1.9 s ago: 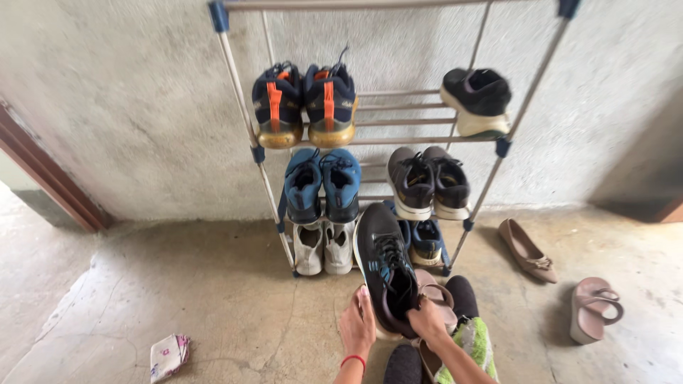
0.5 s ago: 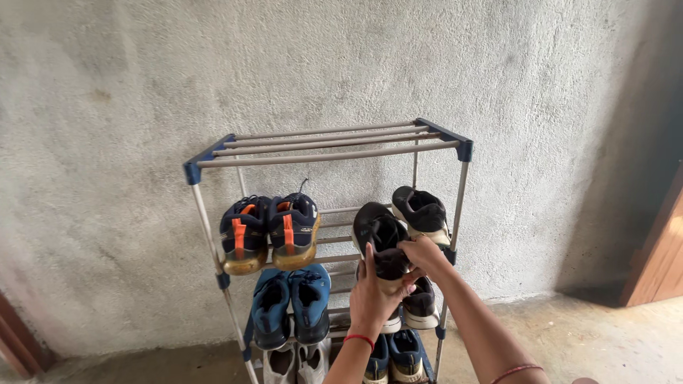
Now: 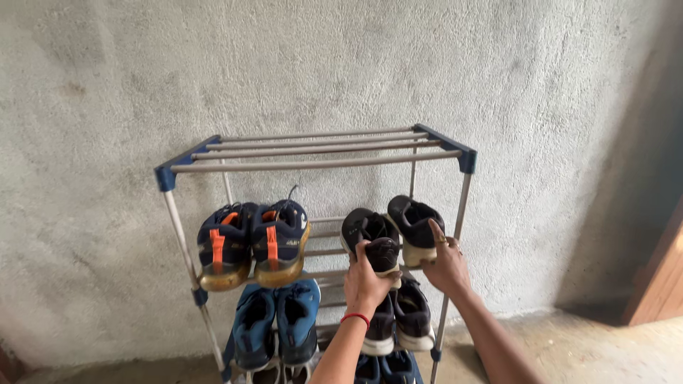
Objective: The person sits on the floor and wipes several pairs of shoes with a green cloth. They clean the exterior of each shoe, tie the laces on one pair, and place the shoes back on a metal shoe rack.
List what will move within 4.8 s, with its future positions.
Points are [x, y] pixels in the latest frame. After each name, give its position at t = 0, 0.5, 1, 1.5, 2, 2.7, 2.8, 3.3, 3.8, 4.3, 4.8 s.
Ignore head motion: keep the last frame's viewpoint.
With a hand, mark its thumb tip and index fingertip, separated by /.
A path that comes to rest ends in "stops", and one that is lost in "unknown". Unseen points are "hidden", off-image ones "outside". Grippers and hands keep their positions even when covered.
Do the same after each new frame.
black sneaker with cream sole: [371, 239] [369, 226] [371, 222] [371, 222] [371, 223] [370, 226] [371, 226] [370, 255] stops
black sneaker with cream sole: [416, 226] [413, 228] [412, 225] [414, 223] [413, 226] [412, 227] [414, 227] [420, 254] stops
left hand: [400, 274]/[370, 243] [392, 255]/[368, 230] [393, 257]/[365, 221] [396, 255]/[356, 227] [393, 256]/[357, 226] [389, 261]/[355, 225] [385, 269]/[355, 233] [372, 350]/[352, 314] outside outside outside
right hand: [427, 264]/[436, 220] [421, 250]/[429, 221] [419, 246]/[428, 222] [431, 251]/[411, 223] [425, 241]/[413, 222] [430, 260]/[411, 229] [431, 265]/[408, 232] [416, 342]/[405, 316] outside outside outside

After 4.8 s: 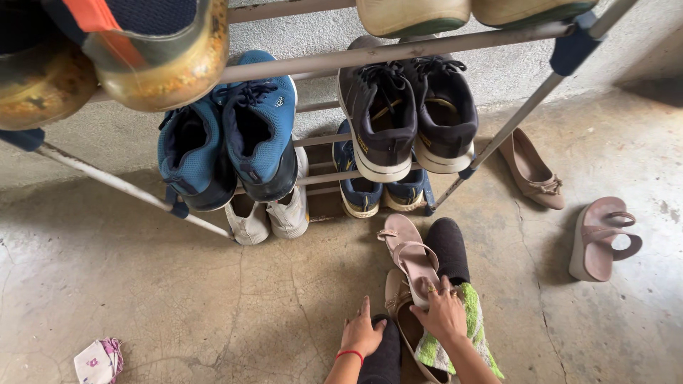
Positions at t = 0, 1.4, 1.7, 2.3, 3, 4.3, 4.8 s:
pink toe-loop sandal: [412, 259] [344, 289] [344, 287] [333, 290] [354, 294] stops
black slip-on shoe: [382, 354] [374, 361] [374, 355] [363, 342] [364, 328] [329, 338] [301, 325]
green and white cloth: [461, 336] [461, 336] [461, 336] [461, 336] [436, 288] [332, 321] [476, 252]
left hand: [385, 322]/[363, 294] [342, 303]/[346, 305] [349, 304]/[351, 304] [356, 300]/[359, 294] [349, 323]/[361, 335] [303, 303]/[340, 276] [278, 295]/[325, 299]
right hand: [413, 309]/[426, 277] [383, 357]/[386, 330] [384, 360]/[362, 343] [383, 321]/[382, 292] [430, 305]/[436, 275] [332, 367]/[316, 340] [499, 233]/[522, 207]

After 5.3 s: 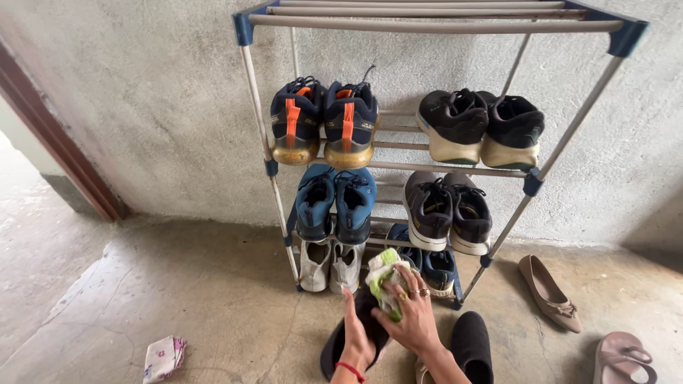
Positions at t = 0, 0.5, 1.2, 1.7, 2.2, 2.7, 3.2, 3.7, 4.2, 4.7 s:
black slip-on shoe: [361, 325] [371, 307] [368, 307] [364, 300] [363, 306] [366, 313] [365, 312] [360, 305] [343, 293] [360, 290]
green and white cloth: [387, 279] [410, 264] [431, 251] [427, 245] [417, 261] [393, 269] [395, 256] [382, 263] stops
left hand: [343, 291]/[378, 284] [364, 279]/[394, 270] [377, 289]/[379, 288] [350, 281]/[356, 283] [346, 275]/[354, 280] [345, 277]/[379, 269] [358, 271]/[365, 274] [350, 268]/[379, 273] [334, 269]/[345, 279] [341, 271]/[378, 262]
right hand: [377, 313]/[385, 284] [407, 290]/[421, 264] [446, 276]/[426, 256] [432, 245]/[443, 222] [429, 281]/[434, 253] [403, 299]/[391, 270] [381, 272]/[401, 250] [393, 269]/[420, 267] [387, 266]/[397, 259] [372, 294]/[392, 253]

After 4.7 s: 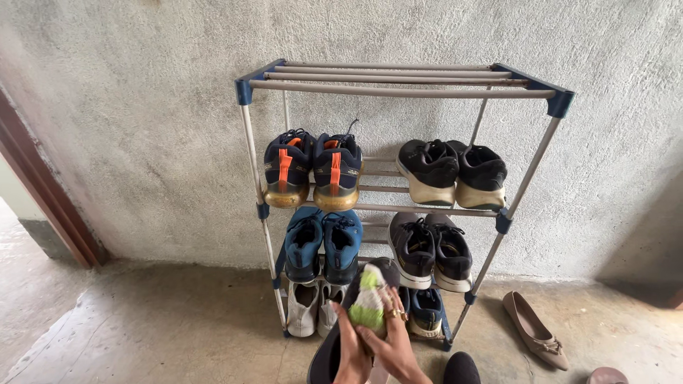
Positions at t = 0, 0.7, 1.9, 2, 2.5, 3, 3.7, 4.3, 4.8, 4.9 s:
black slip-on shoe: [350, 325] [360, 323] [345, 320] [346, 318] [347, 325] [348, 328] [342, 343] [339, 332] [346, 314] [341, 311]
green and white cloth: [370, 300] [452, 266] [363, 302] [361, 307] [389, 301] [440, 285] [377, 300] [400, 286] [381, 305] [384, 338]
left hand: [332, 306]/[367, 298] [344, 307]/[354, 320] [327, 302]/[356, 295] [322, 304]/[356, 293] [334, 306]/[344, 310] [331, 309]/[343, 323] [339, 313]/[359, 321] [322, 314]/[327, 316] [312, 304]/[336, 313] [305, 303]/[341, 294]
right hand: [362, 328]/[380, 288] [445, 274]/[442, 258] [383, 325]/[366, 311] [380, 336]/[362, 319] [404, 323]/[383, 305] [434, 316]/[428, 289] [393, 314]/[367, 314] [412, 314]/[393, 290] [397, 329]/[374, 312] [400, 343]/[379, 331]

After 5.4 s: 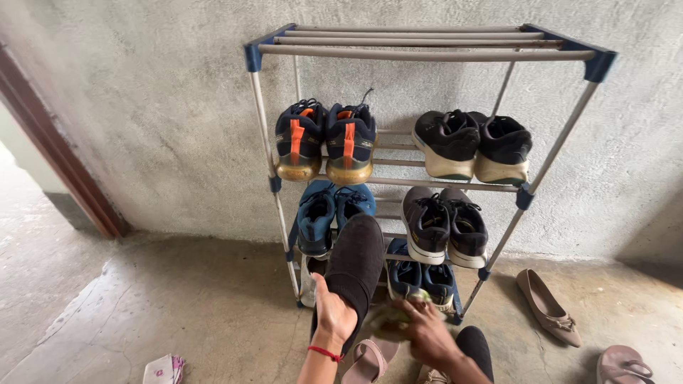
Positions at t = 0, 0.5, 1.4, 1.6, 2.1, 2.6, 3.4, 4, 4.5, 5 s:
black slip-on shoe: [351, 278] [360, 282] [365, 288] [379, 288] [366, 295] [372, 292] [358, 294] [385, 301] [384, 314] [363, 307]
green and white cloth: [393, 318] [387, 266] [419, 283] [395, 281] [411, 261] [450, 236] [389, 286] [405, 371] [412, 289] [395, 299]
left hand: [313, 270]/[352, 259] [331, 264]/[374, 255] [328, 264]/[372, 257] [342, 262]/[391, 259] [340, 270]/[368, 268] [331, 269]/[378, 263] [312, 280]/[353, 274] [342, 280]/[376, 271] [369, 290]/[374, 299] [340, 293]/[365, 294]
right hand: [417, 330]/[388, 325] [399, 293]/[380, 261] [423, 304]/[408, 284] [412, 301]/[393, 286] [423, 286]/[396, 267] [451, 254]/[450, 230] [404, 307]/[383, 283] [413, 354]/[412, 335] [412, 300]/[417, 273] [414, 315]/[396, 312]

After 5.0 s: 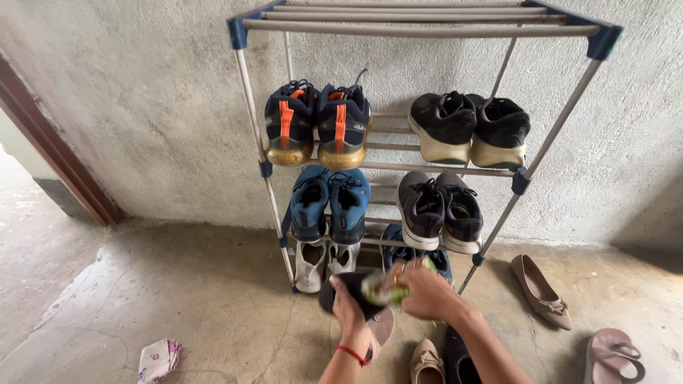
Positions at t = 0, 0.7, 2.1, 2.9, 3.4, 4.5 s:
black slip-on shoe: [355, 294] [383, 274] [391, 302] [368, 306] [354, 304] [368, 281]
green and white cloth: [386, 287] [405, 295] [411, 280] [462, 264] [400, 267] [415, 299]
left hand: [332, 281]/[357, 281] [357, 260]/[373, 256] [389, 281]/[385, 318] [375, 282]/[383, 284] [397, 294]/[395, 287] [345, 255]/[355, 261]
right hand: [405, 304]/[387, 300] [391, 308]/[395, 288] [401, 294]/[414, 276] [452, 286]/[457, 262] [409, 295]/[393, 272] [416, 315]/[418, 294]

